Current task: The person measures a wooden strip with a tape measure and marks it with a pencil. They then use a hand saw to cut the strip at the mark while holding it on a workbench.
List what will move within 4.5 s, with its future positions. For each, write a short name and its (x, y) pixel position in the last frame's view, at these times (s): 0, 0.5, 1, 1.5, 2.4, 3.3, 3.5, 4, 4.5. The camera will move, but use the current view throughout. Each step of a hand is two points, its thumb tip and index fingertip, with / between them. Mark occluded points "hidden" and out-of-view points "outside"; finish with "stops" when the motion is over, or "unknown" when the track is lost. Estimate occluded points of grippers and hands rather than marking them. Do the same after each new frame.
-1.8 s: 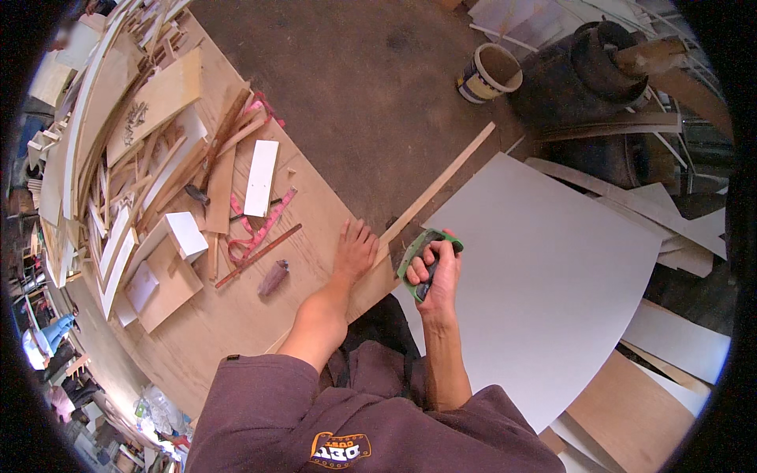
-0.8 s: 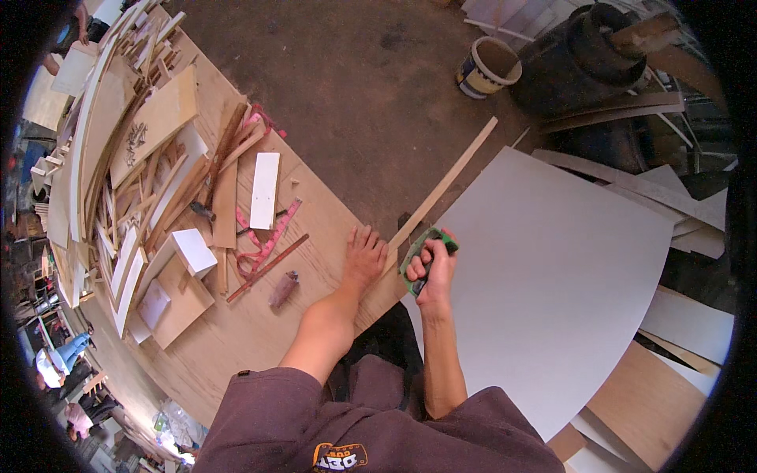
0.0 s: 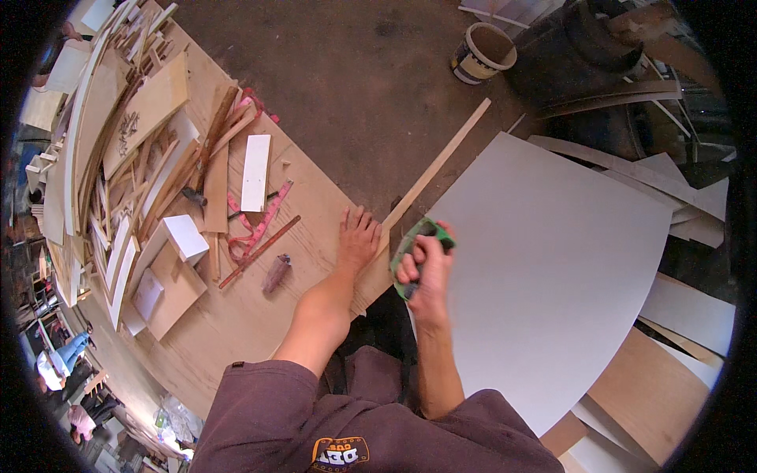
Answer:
hand saw with green handle: (406, 245) (406, 233) (411, 229) (410, 243) (405, 248) (405, 246) (408, 228) (407, 254) (409, 252)
right hand: (424, 234)/(438, 220) (422, 218)/(437, 207) (427, 221)/(440, 213) (428, 226)/(438, 214) (423, 232)/(436, 220) (424, 231)/(436, 220) (426, 218)/(438, 211) (427, 236)/(437, 224) (430, 235)/(441, 223)

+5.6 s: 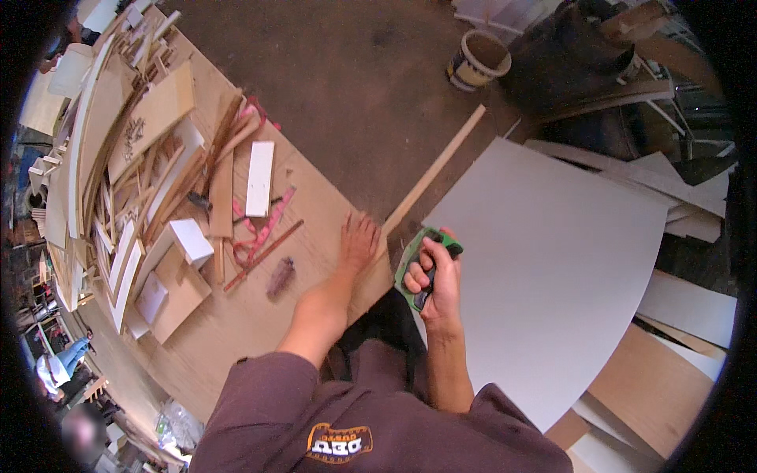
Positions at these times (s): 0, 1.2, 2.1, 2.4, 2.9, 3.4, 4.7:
hand saw with green handle: (409, 254) (431, 227) (431, 209) (422, 222) (426, 235) (423, 229) (417, 224)
right hand: (425, 234)/(437, 220) (451, 203)/(456, 201) (457, 183)/(460, 184) (447, 193)/(452, 193) (450, 201)/(453, 199) (444, 199)/(449, 200) (437, 198)/(447, 192)

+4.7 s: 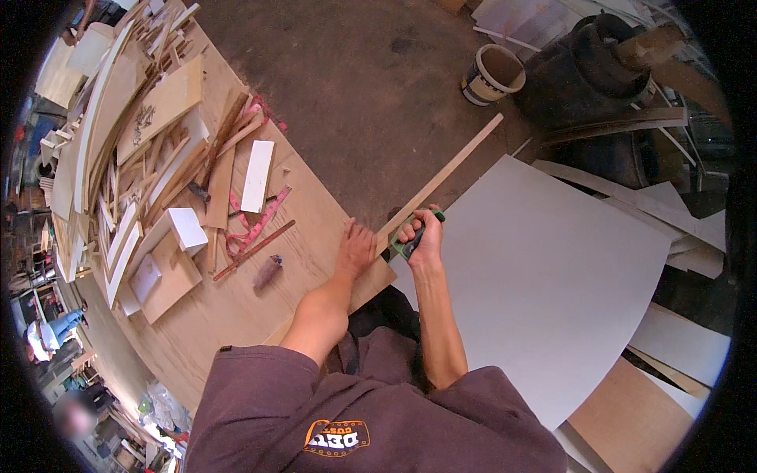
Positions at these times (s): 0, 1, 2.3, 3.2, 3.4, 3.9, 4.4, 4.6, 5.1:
hand saw with green handle: (400, 236) (411, 244) (398, 251) (399, 240) (407, 246) (405, 249) (395, 243) (411, 248) (406, 247)

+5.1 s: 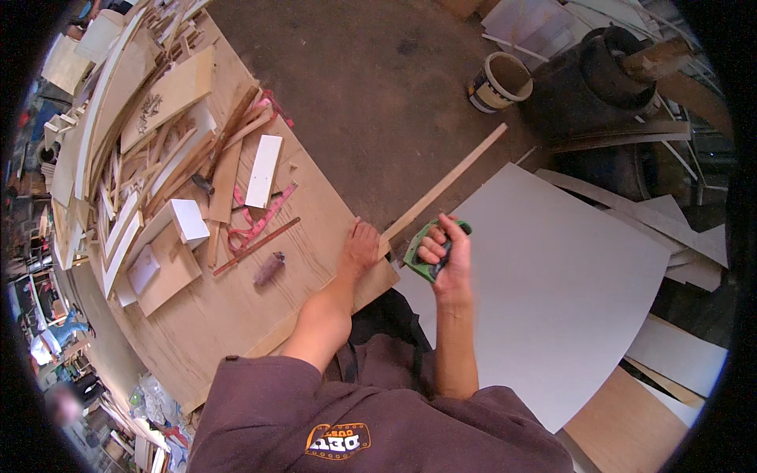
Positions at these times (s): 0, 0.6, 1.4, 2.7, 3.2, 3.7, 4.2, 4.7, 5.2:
hand saw with green handle: (415, 246) (407, 242) (398, 245) (429, 246) (408, 252) (407, 252) (416, 235) (430, 238) (447, 265)
long thin wooden strip: (390, 233) (392, 233) (394, 235) (394, 237) (388, 242) (381, 246) (393, 236) (397, 240) (374, 217)
left hand: (377, 239)/(374, 230) (379, 233)/(376, 228) (382, 237)/(377, 234) (381, 240)/(377, 236) (376, 241)/(377, 231) (366, 236)/(369, 225) (380, 235)/(377, 228) (394, 254)/(386, 235) (371, 235)/(358, 214)
right hand: (438, 215)/(446, 215) (430, 212)/(440, 213) (419, 217)/(429, 215) (470, 216)/(469, 217) (438, 226)/(440, 227) (437, 221)/(441, 222) (440, 202)/(446, 203) (458, 209)/(463, 209) (471, 240)/(478, 228)

